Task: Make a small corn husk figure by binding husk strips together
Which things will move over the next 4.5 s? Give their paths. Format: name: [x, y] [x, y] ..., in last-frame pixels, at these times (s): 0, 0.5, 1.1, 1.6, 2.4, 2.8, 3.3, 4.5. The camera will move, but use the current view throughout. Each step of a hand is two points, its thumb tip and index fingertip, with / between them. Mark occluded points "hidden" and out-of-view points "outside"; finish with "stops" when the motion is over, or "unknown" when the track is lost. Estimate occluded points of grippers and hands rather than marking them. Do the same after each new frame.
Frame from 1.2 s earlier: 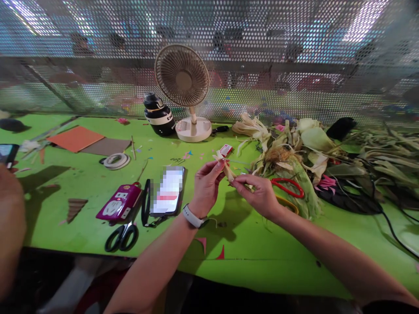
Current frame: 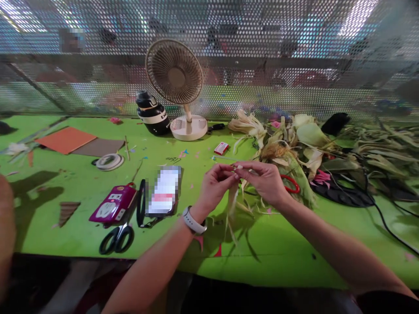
pale corn husk strip bundle: [233, 187] [237, 180] [236, 178] [218, 181] [219, 183] [222, 181] [225, 177] [227, 179]
left hand: [242, 177]/[234, 170] [244, 176]/[246, 183] [242, 174]/[243, 179] [226, 161]/[228, 166] [222, 161]/[223, 162] [224, 162]/[226, 164] [225, 165]/[228, 167] [229, 167]/[230, 169]
right hand: [237, 171]/[235, 168] [249, 160]/[247, 159] [243, 164]/[241, 163] unknown

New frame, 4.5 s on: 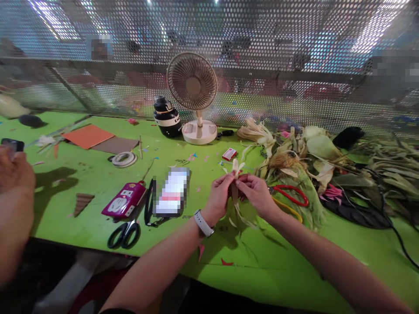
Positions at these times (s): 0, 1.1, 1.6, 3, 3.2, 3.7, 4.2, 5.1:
pale corn husk strip bundle: [235, 185] [241, 184] [243, 185] [253, 186] stops
left hand: [238, 173]/[239, 176] [246, 182]/[245, 180] [244, 184]/[248, 183] [256, 187]/[247, 186] [256, 188]/[248, 188] [255, 187]/[247, 186] [256, 189]/[249, 187] [254, 188]/[250, 188]
right hand: [233, 182]/[236, 185] [236, 179]/[238, 172] [239, 176]/[235, 171] [260, 159]/[255, 164] stops

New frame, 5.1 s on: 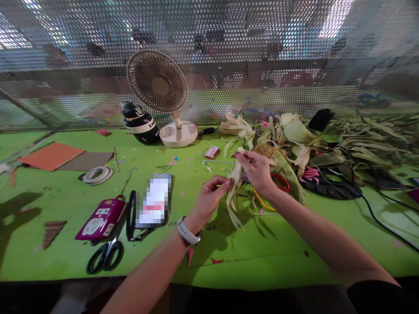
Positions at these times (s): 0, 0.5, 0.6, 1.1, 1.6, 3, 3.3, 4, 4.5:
left hand: [234, 184]/[231, 185] [229, 184]/[232, 184] [228, 185]/[232, 183] [234, 187]/[227, 181] [240, 205]/[238, 198] [235, 189]/[236, 176] [231, 190]/[236, 185] [234, 187]/[233, 180] [235, 189]/[231, 192]
right hand: [236, 154]/[233, 159] [234, 157]/[230, 159] [234, 158]/[230, 159] [230, 163]/[227, 165] [237, 154]/[234, 160] [235, 157]/[233, 163] stops

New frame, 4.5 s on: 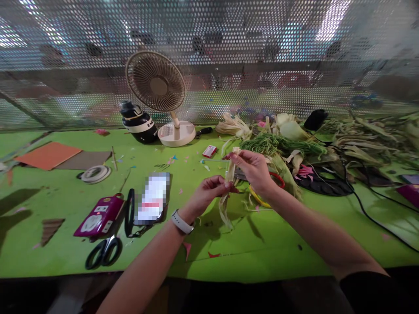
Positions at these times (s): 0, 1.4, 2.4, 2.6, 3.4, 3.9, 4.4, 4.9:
left hand: [231, 186]/[227, 188] [231, 183]/[227, 181] [236, 191]/[233, 189] [237, 192]/[233, 190] [235, 197]/[233, 191] [239, 203]/[232, 194] [235, 197]/[238, 199] [235, 189]/[235, 196]

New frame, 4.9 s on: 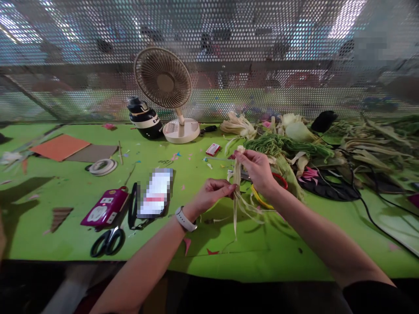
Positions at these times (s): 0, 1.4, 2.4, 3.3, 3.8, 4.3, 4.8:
pale corn husk strip bundle: [237, 181] [241, 178] [239, 178] [238, 173] [237, 173] [224, 173] [205, 163]
left hand: [237, 188]/[237, 195] [238, 190]/[234, 176] [241, 191]/[239, 191] [241, 186]/[237, 189] [237, 184]/[237, 189] [222, 184]/[224, 186] [209, 174]/[211, 172]
right hand: [235, 154]/[232, 159] [243, 146]/[239, 152] [240, 150]/[236, 154] [244, 146]/[241, 150] [246, 145]/[244, 148] [237, 152]/[236, 157] [252, 151]/[251, 151]

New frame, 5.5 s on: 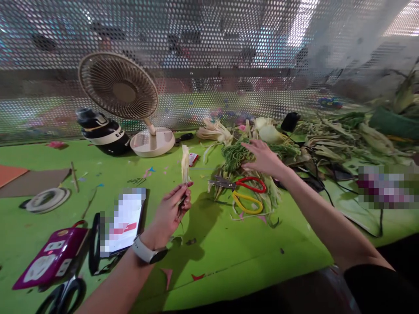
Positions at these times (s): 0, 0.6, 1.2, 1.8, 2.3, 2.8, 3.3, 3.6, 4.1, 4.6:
pale corn husk strip bundle: [185, 174] [194, 171] [196, 173] [195, 173] [195, 172] [197, 170] [147, 172] [78, 166] [168, 142] [168, 165]
tangled bunch of green twine: [238, 154] [250, 117] [249, 136] stops
single green twine strand: hidden hidden [279, 132] [292, 103] [264, 124] [209, 182] [195, 185] [177, 176] [211, 152] [204, 174]
left hand: [189, 190]/[191, 185] [201, 184]/[201, 181] [202, 187]/[203, 184] [201, 187]/[202, 183] [202, 187]/[203, 183] [198, 191]/[201, 187] [154, 195]/[155, 190] [109, 188]/[101, 188] [168, 154]/[170, 154] [178, 179]/[183, 178]
right hand: [244, 162]/[242, 146] [245, 120]/[248, 116] [275, 152]/[280, 149] [297, 97]/[306, 94] [271, 109]/[277, 107] [214, 173]/[219, 171] [229, 181]/[230, 182] [239, 171]/[242, 172] [250, 148]/[255, 150] [230, 164]/[234, 166]

